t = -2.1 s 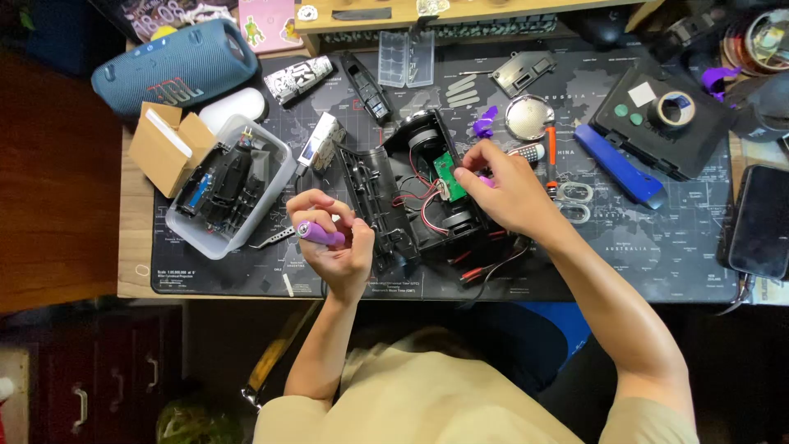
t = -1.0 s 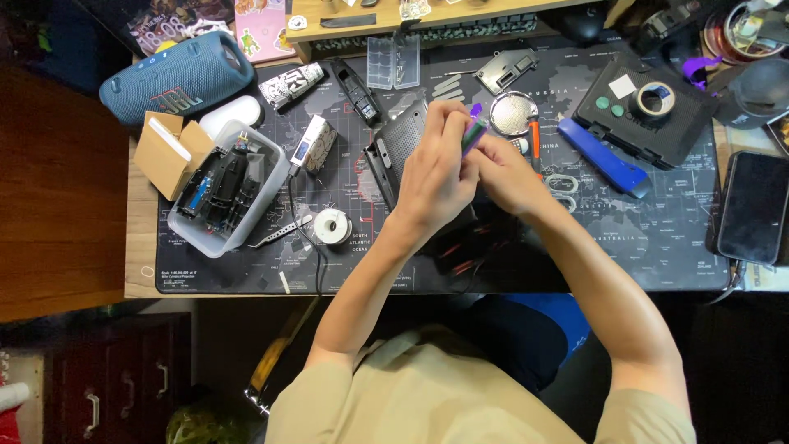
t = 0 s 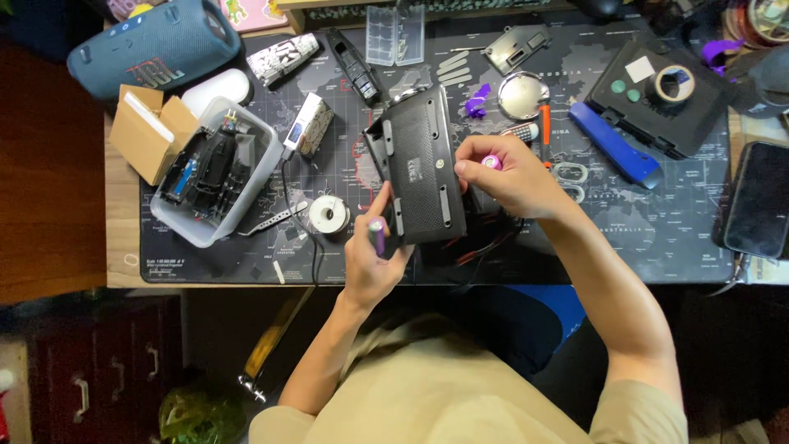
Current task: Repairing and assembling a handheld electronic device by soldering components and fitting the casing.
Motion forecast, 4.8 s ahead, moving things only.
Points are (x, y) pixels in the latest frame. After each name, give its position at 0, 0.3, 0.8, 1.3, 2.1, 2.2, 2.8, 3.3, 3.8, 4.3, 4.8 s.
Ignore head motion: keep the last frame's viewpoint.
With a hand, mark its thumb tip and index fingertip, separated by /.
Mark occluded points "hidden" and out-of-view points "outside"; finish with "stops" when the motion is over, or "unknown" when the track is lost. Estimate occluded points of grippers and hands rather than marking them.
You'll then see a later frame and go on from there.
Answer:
purple cylindrical battery: (378, 238) (367, 238) (356, 232) (334, 229) (307, 221) (303, 220) (273, 211) (420, 157) (506, 126) stops
pink cylindrical battery: (491, 163) (476, 163) (468, 152) (427, 165) (517, 158) (526, 157) (576, 153) stops
black speaker housing with green circuit board: (454, 185) (454, 185) (454, 185) (454, 185) (454, 185) (454, 185) (454, 185) (426, 179) (434, 161) (434, 157) (438, 151)
black ribbed speaker cover panel: (420, 165) (409, 164) (400, 149) (362, 165) (320, 186) (320, 188) (327, 194) stops
round silver end cap: (521, 95) (521, 95) (521, 95) (521, 95) (521, 95) (521, 95) (557, 63) (628, 52) (639, 31) (569, 62) (494, 203)
left hand: (405, 238)/(389, 234) (405, 229)/(376, 238) (396, 218)/(367, 230) (385, 226)/(355, 212) (343, 228)/(314, 210) (335, 227)/(308, 207) (287, 222)/(282, 203) (506, 99)/(507, 99) (493, 197)/(461, 177) (455, 222)/(448, 200) (458, 205)/(448, 162)
right hand: (455, 170)/(455, 181) (441, 158)/(441, 167) (432, 137)/(422, 144) (392, 160)/(380, 130) (548, 109)/(558, 93) (527, 99)/(540, 71) (551, 60)/(569, 64) (635, 27)/(624, 14) (614, 26)/outside (517, 100)/(579, 18) (464, 222)/(508, 164)

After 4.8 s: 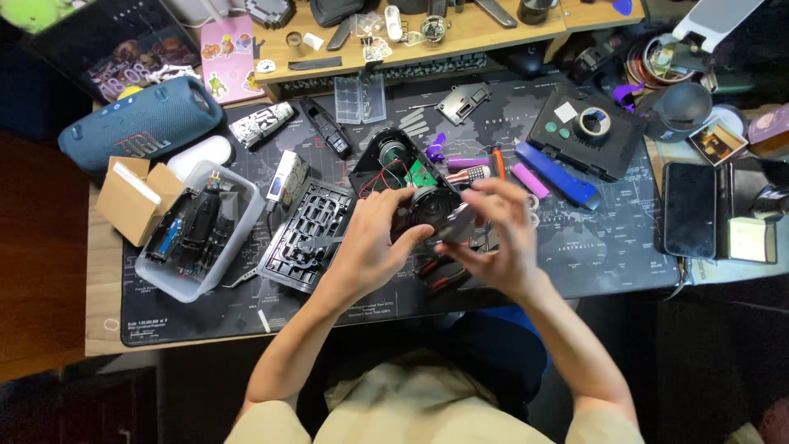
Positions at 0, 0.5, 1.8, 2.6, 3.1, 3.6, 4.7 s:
black speaker housing with green circuit board: (406, 185) (395, 187) (394, 175) (401, 167) (400, 170) (393, 179) (401, 178)
round silver end cap: (459, 224) (438, 226) (452, 234) (447, 206) (442, 215) (433, 220) (428, 227)
left hand: (429, 230)/(415, 195) (408, 226)/(409, 195) (405, 225)/(407, 188) (417, 229)/(421, 197) (426, 233)/(420, 204) (419, 233)/(416, 219) (417, 228)/(405, 229)
right hand: (436, 245)/(465, 190) (416, 252)/(459, 199) (416, 254)/(476, 209) (425, 214)/(473, 203) (447, 210)/(473, 201) (450, 218)/(449, 202) (426, 243)/(439, 201)

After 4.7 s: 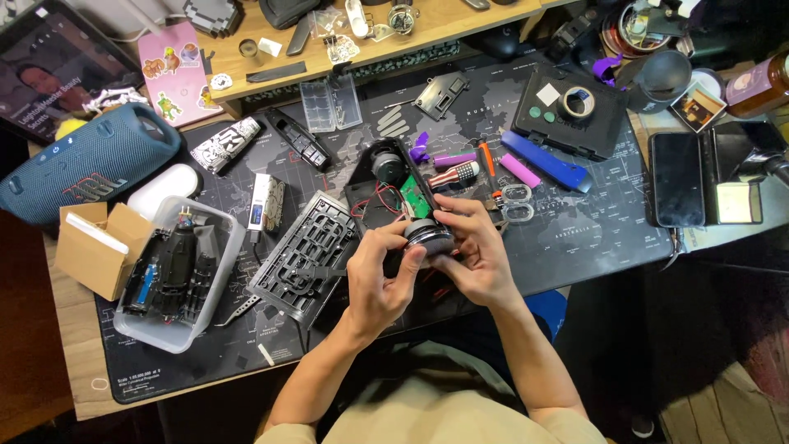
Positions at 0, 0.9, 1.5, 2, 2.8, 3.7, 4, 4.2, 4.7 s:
black speaker housing with green circuit board: (396, 195) (397, 191) (436, 205) (440, 222) (667, 95) (657, 95) (652, 103) stops
black ribbed speaker cover panel: (306, 258) (306, 258) (306, 258) (321, 255) (321, 253) (332, 243) (434, 201) (477, 189) (656, 79)
round silver end cap: (430, 242) (432, 240) (461, 271) (475, 291) (669, 162) stops
left hand: (421, 247)/(407, 248) (429, 244)/(426, 228) (472, 287)/(472, 256) (339, 309)/(278, 258) (327, 314)/(284, 248) (343, 298)/(293, 238) (451, 255)/(412, 214) (475, 266)/(469, 213) (434, 279)/(402, 228)
right hand: (429, 257)/(438, 212) (423, 261)/(445, 211) (480, 255)/(472, 196) (490, 281)/(478, 205) (704, 138)/(724, 82) (712, 115)/(738, 94) (503, 200)/(488, 180) (506, 184)/(497, 188) (708, 56)/(723, 84)

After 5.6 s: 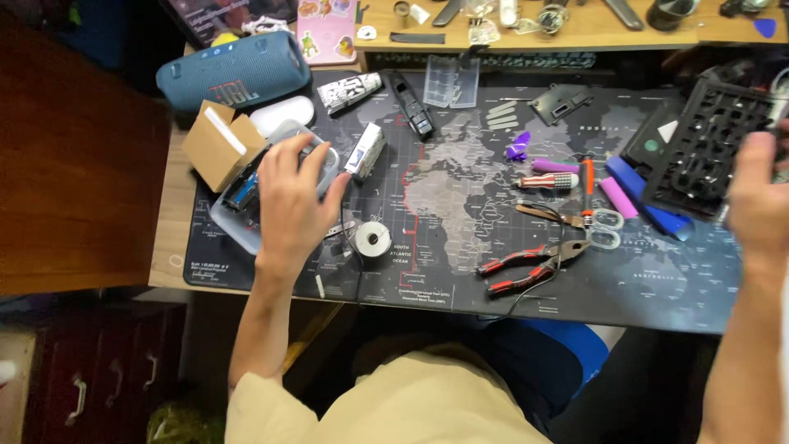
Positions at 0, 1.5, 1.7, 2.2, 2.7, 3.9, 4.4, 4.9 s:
rectangular power bank with display: (365, 150) (365, 150) (367, 151) (420, 258) (378, 181) (512, 328) (511, 294) (495, 216)
slim soldering iron with black cable: (542, 212) (540, 210) (523, 256) (519, 333) hidden (574, 384) (547, 350) (519, 267)
left hand: (346, 174)/(327, 149) (362, 166)/(343, 156) (367, 170)/(345, 157) (429, 287)/(409, 250) (368, 216)/(345, 185) (485, 350)/(501, 304) (487, 294)/(505, 274) (466, 218)/(479, 198)
right hand: (763, 137)/(774, 128) (541, 212)/(543, 208) (530, 256)/(522, 255) (500, 333)/(505, 295) (392, 293)/(377, 278) (523, 349)/(548, 318) (522, 309)/(528, 307) (513, 233)/(503, 231)

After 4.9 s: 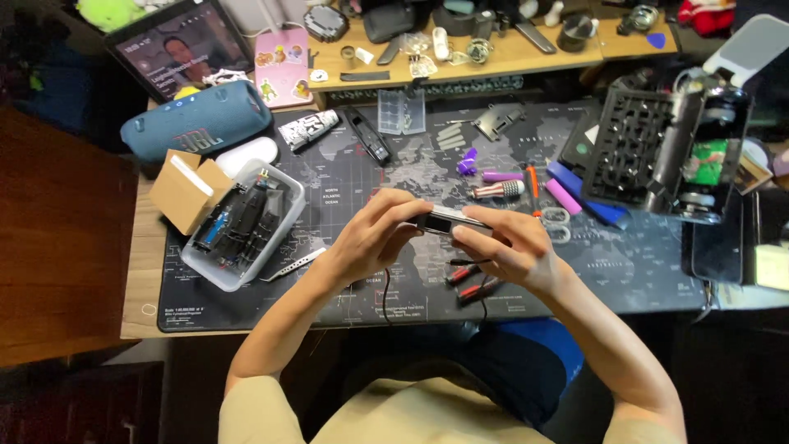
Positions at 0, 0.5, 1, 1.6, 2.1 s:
rectangular power bank with display: (449, 222) (440, 195) (419, 198) (427, 196) (426, 194)
slim soldering iron with black cable: (471, 261) (463, 217) (442, 235) stops
left hand: (422, 226)/(430, 206) (406, 204)/(411, 183) (410, 200)/(394, 156) (412, 198)/(432, 184) (410, 203)/(427, 179)
right hand: (465, 234)/(455, 233) (444, 206)/(454, 185) (422, 229)/(442, 208) (414, 226)/(432, 200) (417, 224)/(425, 195)

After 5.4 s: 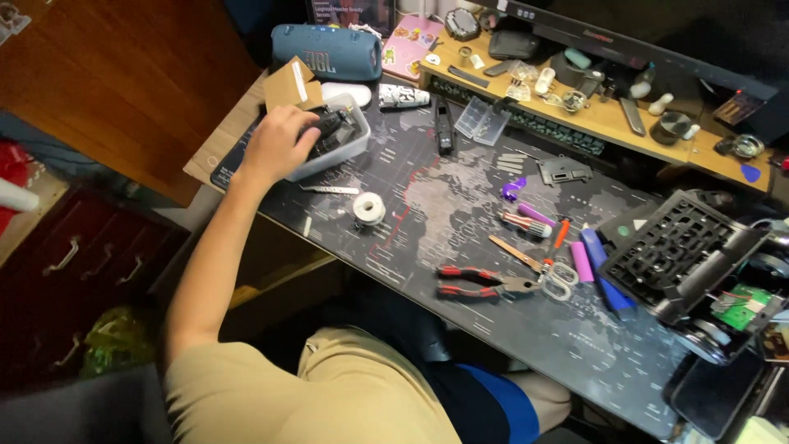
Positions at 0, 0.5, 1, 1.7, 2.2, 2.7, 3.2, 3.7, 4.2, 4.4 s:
trimmer body with blue circuit board: (328, 123) (330, 121) (315, 112) (288, 107) (275, 102) (271, 101) (370, 125) (410, 157) stops
black curved trimmer shell: hidden hidden hidden (311, 112) (313, 104) (320, 131) stops
left hand: (315, 130)/(316, 120) (330, 133)/(323, 118) (297, 122)/(300, 107) (280, 108)/(289, 91) (273, 102)/(281, 83) (254, 98)/(277, 78) (371, 139)/(379, 97) (394, 162)/(401, 127) (386, 158)/(390, 131) (387, 163)/(387, 136)

